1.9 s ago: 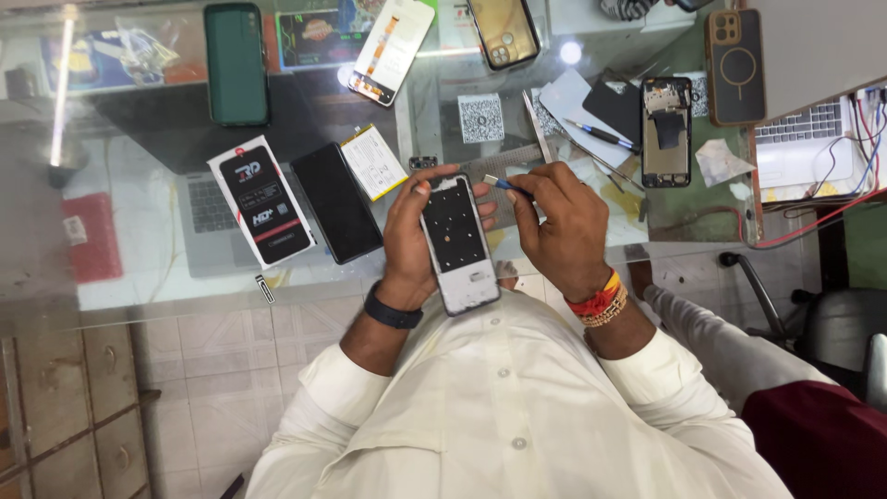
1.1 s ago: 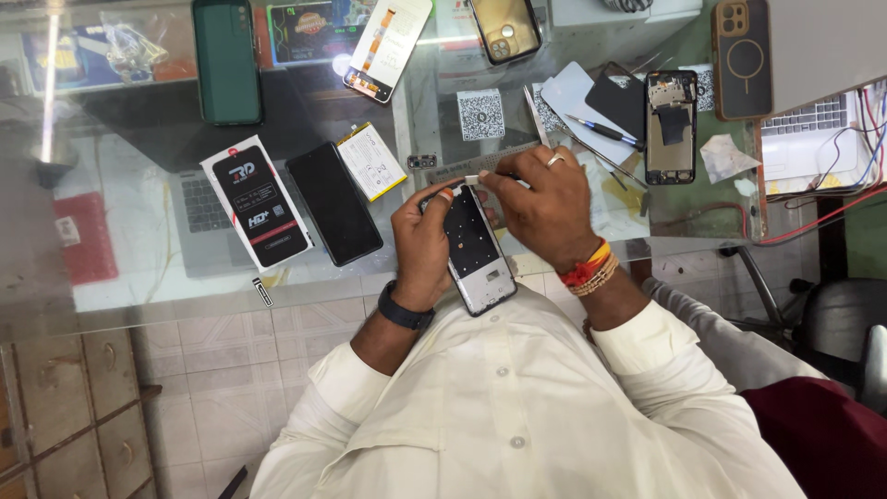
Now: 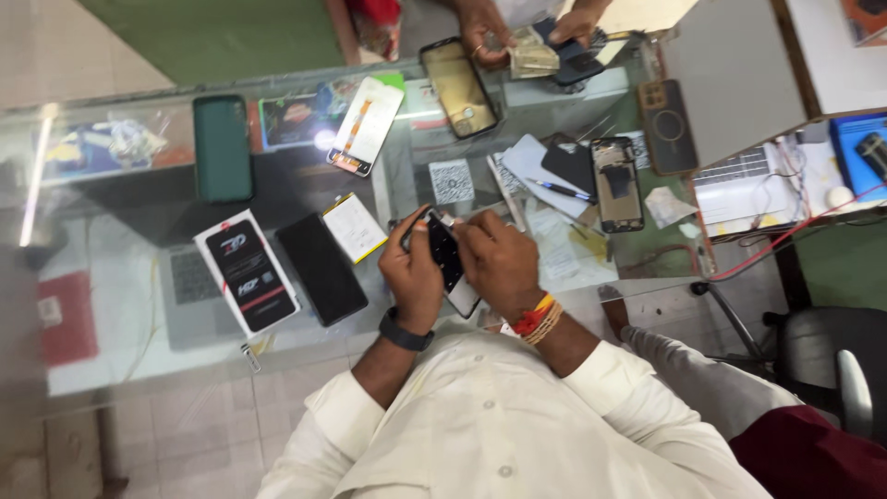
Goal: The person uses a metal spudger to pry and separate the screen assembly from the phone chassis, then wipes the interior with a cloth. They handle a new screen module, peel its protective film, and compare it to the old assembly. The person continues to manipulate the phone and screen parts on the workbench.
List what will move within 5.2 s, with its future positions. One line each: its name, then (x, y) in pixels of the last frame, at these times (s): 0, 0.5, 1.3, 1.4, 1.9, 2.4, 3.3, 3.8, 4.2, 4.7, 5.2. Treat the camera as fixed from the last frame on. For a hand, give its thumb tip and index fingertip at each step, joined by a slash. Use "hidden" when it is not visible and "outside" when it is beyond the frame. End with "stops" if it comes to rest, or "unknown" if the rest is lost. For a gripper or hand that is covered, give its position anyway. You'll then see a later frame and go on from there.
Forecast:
black and silver phone chassis: (449, 263) (437, 251) (447, 263) (444, 264) (433, 260) (430, 264) (466, 308) (440, 291) (459, 294) (455, 298) (450, 284)
small blue-handled brush: (455, 222) (475, 233) (457, 230) (455, 229) (444, 227) (512, 247) (467, 278) (552, 251) (489, 232) (473, 239) (465, 225)
left hand: (419, 225)/(424, 209) (402, 212)/(409, 196) (413, 223)/(420, 208) (411, 224)/(418, 208) (402, 224)/(405, 206) (390, 226)/(401, 208) (432, 251)/(439, 237) (405, 246)/(418, 228) (427, 250)/(439, 232) (417, 250)/(430, 237) (416, 243)/(424, 228)
right hand: (458, 236)/(456, 231) (475, 244)/(473, 240) (455, 233)/(451, 223) (453, 235)/(448, 225) (455, 244)/(453, 237) (476, 257)/(482, 234) (474, 262)/(464, 253) (552, 260)/(549, 251) (490, 250)/(482, 214) (468, 247)/(439, 239) (459, 237)/(444, 228)

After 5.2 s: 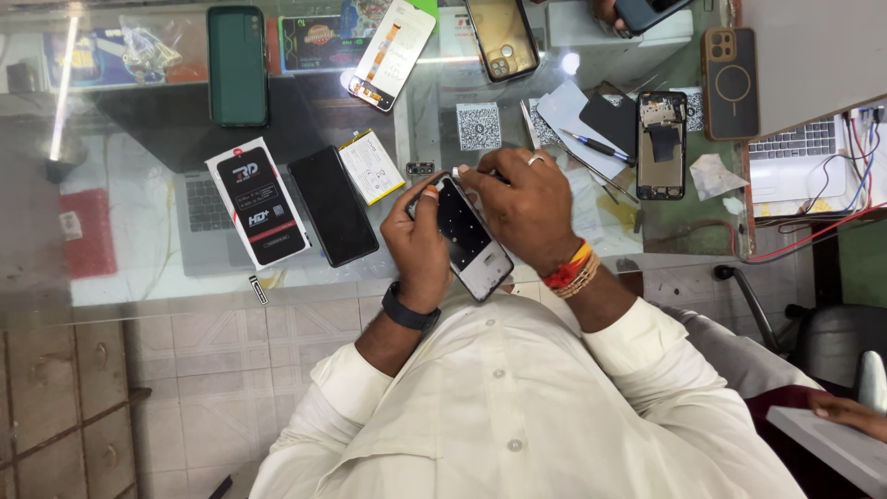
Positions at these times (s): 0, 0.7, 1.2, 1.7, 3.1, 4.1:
black and silver phone chassis: (463, 237) (433, 208) (450, 206) (484, 231) (461, 250) (460, 253)
small blue-handled brush: (485, 175) (499, 210) (543, 213) (562, 181) (442, 223) (439, 226)
left hand: (432, 190)/(442, 175) (396, 170)/(404, 150) (403, 182)/(404, 152) (443, 235)/(450, 216) (445, 236)/(458, 232) (451, 233)/(461, 227)
right hand: (477, 188)/(463, 176) (490, 221)/(475, 207) (502, 214)/(500, 204) (526, 189)/(535, 170) (467, 229)/(457, 225) (467, 227)/(457, 225)

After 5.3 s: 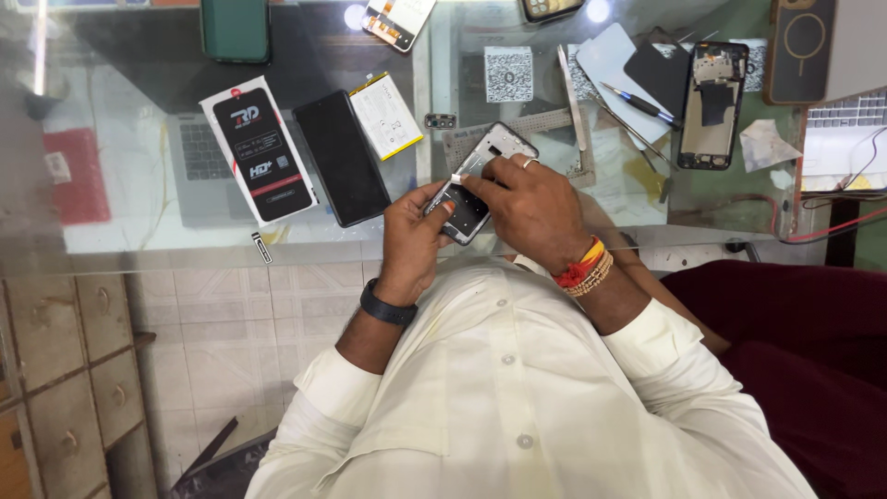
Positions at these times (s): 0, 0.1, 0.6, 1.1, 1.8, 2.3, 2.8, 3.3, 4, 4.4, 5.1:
black and silver phone chassis: (475, 186) (477, 186) (482, 187) (483, 186) (462, 206) (468, 203) (470, 203) (472, 203) (470, 205) (470, 205) (457, 181)
small blue-handled brush: (463, 180) (456, 188) (496, 146) (521, 134) (468, 181) (494, 146) (498, 144) (522, 153) (521, 164) (518, 165) (543, 151)
left hand: (451, 202)/(454, 184) (452, 203)/(455, 184) (458, 204)/(463, 188) (455, 204)/(460, 186) (448, 212)/(445, 192) (453, 204)/(453, 172) (450, 205)/(454, 178) (452, 202)/(457, 177) (453, 203)/(456, 177) (452, 203)/(456, 178) (447, 196)/(438, 176)
right hand: (490, 200)/(464, 180) (481, 205)/(458, 186) (513, 171)/(491, 149) (515, 162)/(495, 144) (492, 198)/(471, 181) (505, 170)/(485, 151) (513, 164)/(494, 144) (526, 173)/(508, 151) (532, 183)/(514, 164) (532, 183)/(512, 164) (551, 161)/(540, 144)

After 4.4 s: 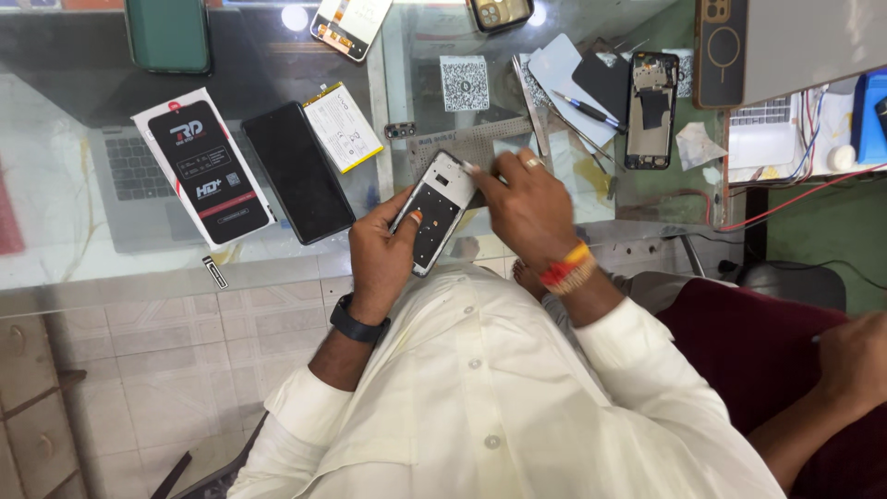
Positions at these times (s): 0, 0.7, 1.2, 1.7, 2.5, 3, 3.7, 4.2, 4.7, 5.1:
black and silver phone chassis: (434, 213) (418, 189) (428, 199) (428, 197) (431, 174) (430, 171) stops
small blue-handled brush: (480, 172) (507, 159) (478, 149) (486, 159) (471, 204) (469, 144) (465, 156) (482, 201) (483, 207) (471, 147)
left hand: (415, 213)/(417, 186) (409, 205)/(398, 186) (423, 200)/(396, 149) (422, 200)/(396, 148) (426, 173)/(396, 119) (425, 169)/(393, 115) (420, 170)/(390, 117) (420, 162)/(387, 111) stops
right hand: (494, 189)/(474, 171) (510, 166)/(500, 150) (478, 166)/(454, 142) (487, 181)/(465, 157) (481, 218)/(458, 196) (474, 160)/(452, 138) (476, 183)/(452, 157) (486, 212)/(470, 195) (484, 216)/(471, 207) (469, 154)/(464, 148)

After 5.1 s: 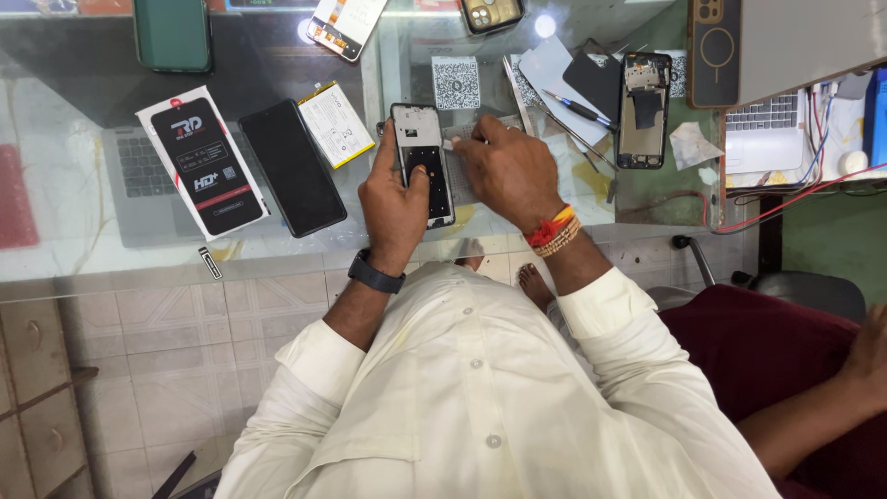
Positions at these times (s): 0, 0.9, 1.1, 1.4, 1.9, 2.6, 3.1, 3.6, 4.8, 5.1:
small blue-handled brush: (460, 143) (484, 193) (551, 159) (561, 162) (590, 169) stops
metal tweezers: (517, 96) (517, 96) (517, 96) (517, 96) (517, 96) (517, 96) (554, 142) (500, 174) (506, 207) (510, 205)
left hand: (419, 162)/(388, 109) (421, 168)/(389, 118) (416, 164)/(387, 120) (413, 163)/(405, 146) (421, 176)/(412, 149) (406, 161)/(377, 119) (420, 161)/(378, 112) (422, 162)/(386, 123) (424, 169)/(389, 133) (423, 169)/(387, 133)
right hand: (463, 154)/(459, 148) (501, 207)/(488, 196) (549, 172)/(548, 154) (539, 169)/(543, 145) (448, 221)/(455, 165) (518, 124)/(532, 123) (534, 140)/(540, 136) (481, 183)/(486, 175) (475, 216)/(475, 213) (478, 210)/(482, 209)

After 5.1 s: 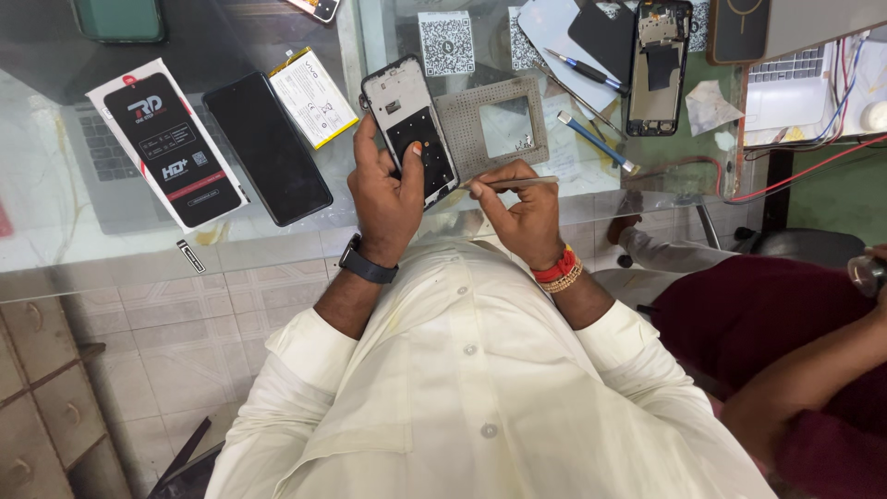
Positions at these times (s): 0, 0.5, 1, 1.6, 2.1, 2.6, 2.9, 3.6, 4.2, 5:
metal tweezers: (509, 183) (508, 187) (512, 180) (497, 228) (507, 227) (575, 196) (558, 180) (513, 178) stops
right hand: (475, 186)/(479, 184) (477, 186)/(481, 186) (498, 180)/(505, 176) (485, 207)/(486, 194) (493, 224)/(495, 214) (577, 172)/(549, 183) (530, 173)/(533, 171) (479, 184)/(486, 177) stops

